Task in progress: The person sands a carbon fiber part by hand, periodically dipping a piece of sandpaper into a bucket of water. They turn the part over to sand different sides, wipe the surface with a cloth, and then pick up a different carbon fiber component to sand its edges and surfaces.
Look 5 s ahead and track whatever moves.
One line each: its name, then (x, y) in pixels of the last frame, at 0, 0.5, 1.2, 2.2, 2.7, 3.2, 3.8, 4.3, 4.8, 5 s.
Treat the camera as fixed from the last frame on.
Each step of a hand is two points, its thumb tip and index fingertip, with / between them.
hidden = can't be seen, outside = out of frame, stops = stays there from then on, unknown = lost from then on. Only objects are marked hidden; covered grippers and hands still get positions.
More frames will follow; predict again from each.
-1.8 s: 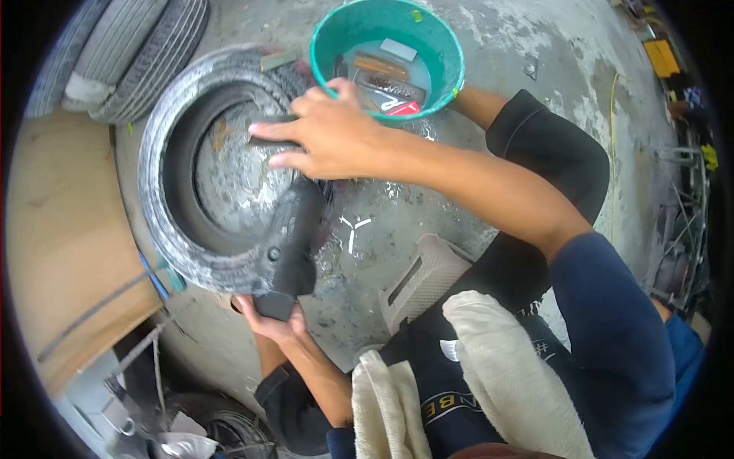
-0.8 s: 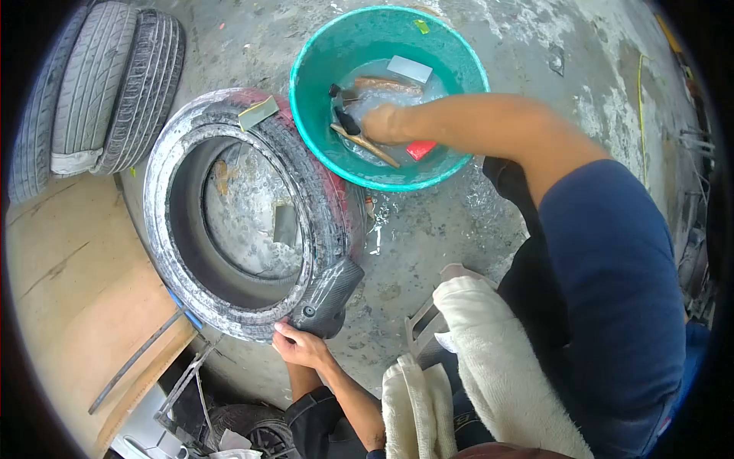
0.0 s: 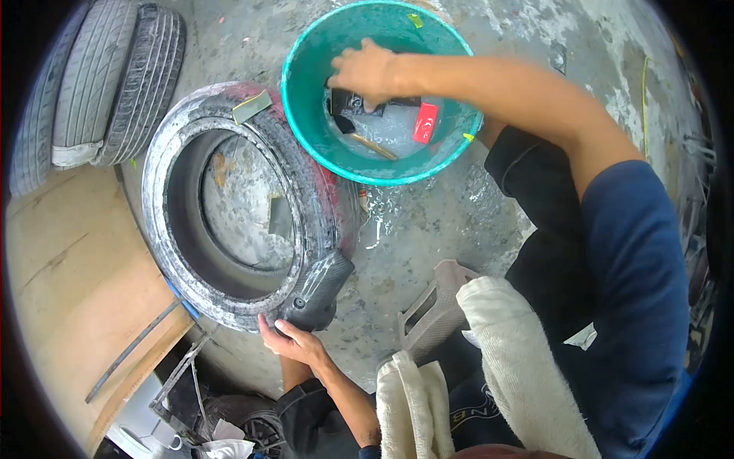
black carbon fiber cover: (315, 293) (315, 295) (318, 293) (301, 313) stops
dark sandpaper with tan backing: hidden hidden hidden (332, 81) (299, 100) (294, 139) (345, 266) (326, 242) (328, 233) (332, 250)
black sandpaper square: (373, 103) (407, 74) stops
gray sandpaper sheet: hidden hidden hidden (365, 106) (379, 92) (359, 90) hidden hidden hidden hidden
small yellow sandpaper piece: hidden hidden hidden (361, 45) (377, 46) (354, 61) hidden hidden hidden hidden
left hand: (277, 319)/(259, 314) (274, 328)/(253, 327) (282, 316)/(256, 315) (308, 161)/(279, 144) (300, 106)/(285, 100) (299, 144)/(285, 139) (348, 267)/(335, 263) (330, 247)/(317, 242) (330, 237)/(317, 232) (335, 255)/(322, 250)
right hand: (374, 107)/(335, 82) (367, 95)/(363, 93) (369, 118)/(356, 114) (362, 77)/(368, 76) (379, 80)/(381, 77) (356, 78)/(349, 56) (389, 120)/(383, 114) (371, 111)/(334, 115) (418, 143)/(411, 146) (384, 124)/(383, 123)

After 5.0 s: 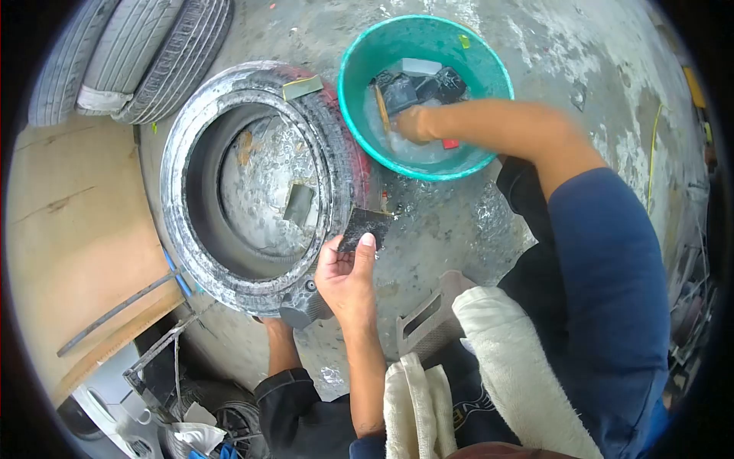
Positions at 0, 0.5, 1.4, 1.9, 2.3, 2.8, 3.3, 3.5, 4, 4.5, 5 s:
black carbon fiber cover: (307, 298) (307, 298) (307, 298) (307, 298) (307, 298) (307, 298) (307, 298) (318, 290) (281, 332) (292, 312) (290, 316)
dark sandpaper with tan backing: (365, 229) (353, 247) (372, 198) (400, 194) (381, 294) (389, 286) (384, 298) (384, 273) (356, 290) (358, 270) (333, 273)
left hand: (367, 234)/(354, 229) (355, 251)/(344, 247) (376, 202)/(359, 190) (388, 216)/(368, 201) (375, 306)/(373, 302) (397, 305)/(385, 300) (372, 311)/(367, 306) (306, 309)/(310, 310) (293, 325)/(278, 317) (306, 306)/(291, 295) (317, 310)/(310, 296)
right hand: (415, 132)/(413, 131) (437, 124)/(433, 118) (436, 85)/(417, 77) (400, 188)/(346, 181) (368, 310)/(352, 286) (378, 288)/(379, 276) (370, 303)/(373, 296) (370, 275)/(375, 272) (338, 295)/(344, 285) (337, 274)/(336, 264) (316, 283)/(317, 277)

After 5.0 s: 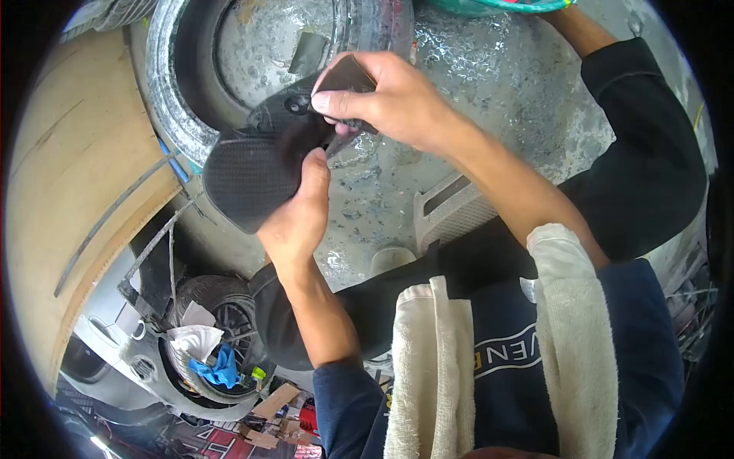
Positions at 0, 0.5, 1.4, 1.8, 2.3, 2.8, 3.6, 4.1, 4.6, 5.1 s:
black carbon fiber cover: (275, 149) (283, 153) (279, 151) (166, 441) (92, 352) (97, 273) (164, 163) (176, 156) (177, 152) (163, 161)
dark sandpaper with tan backing: (345, 90) (358, 86) (369, 57) (429, 382) outside (122, 152) outside (363, 1) (340, 8) outside
left hand: (318, 146)/(309, 128) (334, 148)/(329, 136) (322, 160)/(297, 132) (248, 433)/(128, 383) (172, 404)/(72, 287) (196, 319)/(103, 185) (254, 176)/(173, 64) (278, 179)/(205, 76) (289, 193)/(214, 89) (240, 237)/(207, 77)
right hand: (319, 101)/(321, 98) (331, 101)/(338, 88) (335, 73)/(342, 67) (358, 440)/(357, 364) outside/(139, 406) (112, 232)/(132, 151) (257, 36)/(279, 9) (298, 40)/outside (261, 65)/(268, 5) (240, 65)/(258, 16)

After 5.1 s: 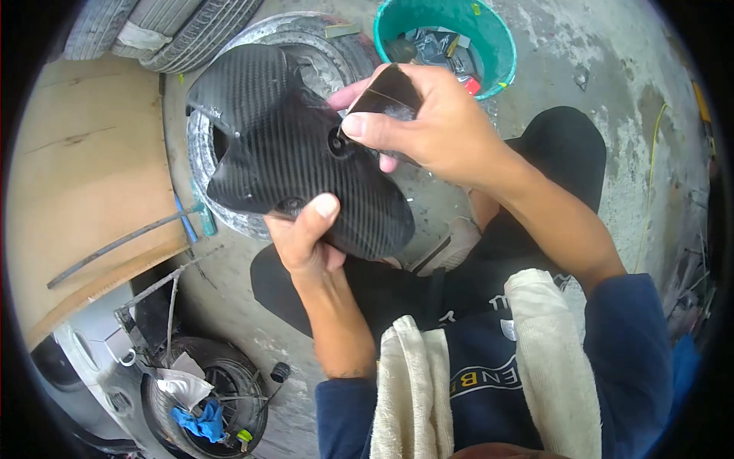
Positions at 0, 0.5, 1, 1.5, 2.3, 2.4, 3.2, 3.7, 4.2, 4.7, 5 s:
black carbon fiber cover: (298, 155) (290, 157) (317, 143) (326, 160) (321, 179) (331, 205) (278, 206) (275, 235) (291, 236) stops
dark sandpaper with tan backing: (385, 106) (396, 118) (396, 104) (400, 112) (418, 123) (415, 129) (363, 168) (350, 189) (359, 171) (357, 170) (363, 168)
left hand: (328, 199)/(308, 131) (322, 218)/(295, 138) (350, 178)/(303, 115) (369, 189)/(343, 153) (266, 240)/(268, 158) (256, 243)/(258, 159) (257, 133)/(250, 76) (239, 154)/(233, 112) (248, 148)/(249, 124) (251, 158)/(258, 133) (260, 165)/(273, 138)
right hand: (352, 125)/(350, 110) (362, 143)/(355, 109) (374, 126)/(372, 97) (394, 141)/(393, 132) (388, 125)/(376, 121) (389, 123)/(376, 124) (330, 185)/(327, 167) (323, 202)/(329, 193) (329, 189)/(334, 175) (332, 194)/(338, 181) (341, 195)/(343, 183)

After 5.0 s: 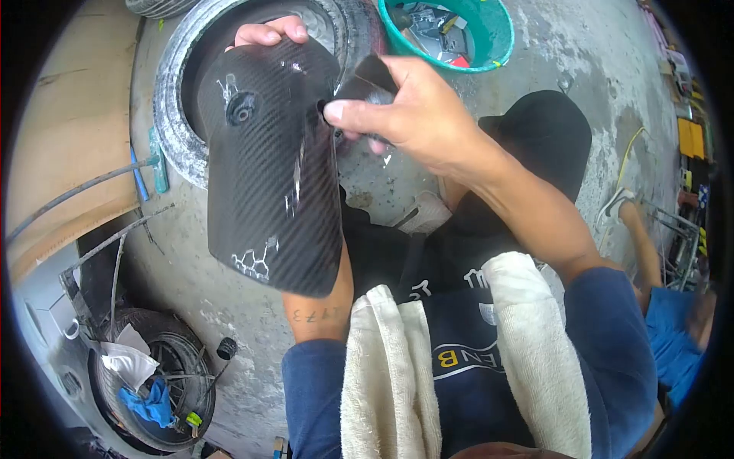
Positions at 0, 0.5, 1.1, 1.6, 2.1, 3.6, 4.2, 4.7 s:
black carbon fiber cover: (273, 163) (248, 177) (256, 190) (268, 186) (261, 176) (273, 189) stops
dark sandpaper with tan backing: (367, 92) (363, 98) (351, 123) (362, 115) (361, 106) (367, 139) (377, 131) (387, 129)
left hand: (249, 69)/(272, 43) (239, 67)/(258, 47) (224, 89)/(246, 69) (216, 82)/(242, 65) (211, 75)/(244, 59) (219, 77)/(275, 71) (231, 86)/(279, 70) (272, 106)/(306, 70)
right hand: (337, 117)/(339, 107) (331, 113)/(330, 107) (326, 147)/(335, 138) (328, 151)/(334, 141) (332, 124)/(333, 92) (347, 169)/(351, 159) (356, 160)/(359, 148) (358, 134)/(366, 121)

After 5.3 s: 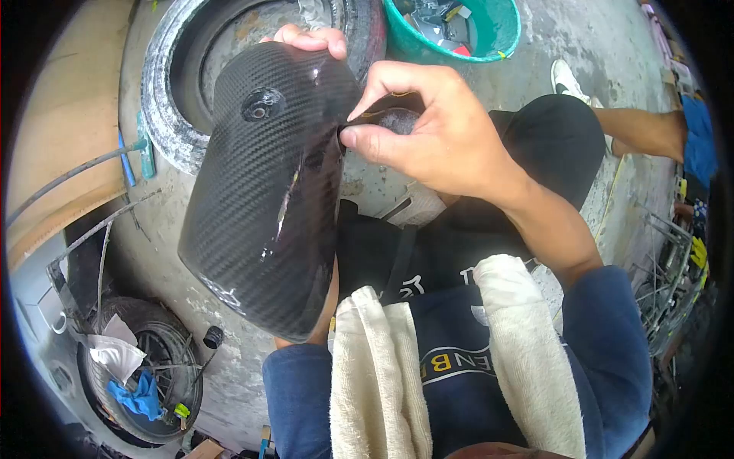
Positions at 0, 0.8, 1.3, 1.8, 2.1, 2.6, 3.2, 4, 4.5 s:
black carbon fiber cover: (270, 184) (261, 163) (273, 158) (321, 139) (294, 296) (266, 303) (272, 291) (262, 201) (268, 190)
dark sandpaper with tan backing: (388, 116) (358, 112) (360, 114) (341, 119) (388, 164) (292, 230) (312, 194) (277, 191) (277, 202)
left hand: (251, 82)/(290, 51) (168, 62)/(201, 28) (212, 41)/(249, 1) (271, 44)/(316, 29) (152, 231)/(271, 151) (142, 253)/(218, 214) (154, 217)/(238, 206) (187, 163)/(227, 139) (187, 151)/(229, 136)
right hand: (359, 138)/(362, 119) (329, 124)/(339, 108) (335, 120)/(349, 105) (315, 140)/(315, 126) (351, 160)/(331, 153) (282, 243)/(260, 229) (297, 211)/(270, 196) (265, 223)/(267, 202) (263, 235)/(272, 210)

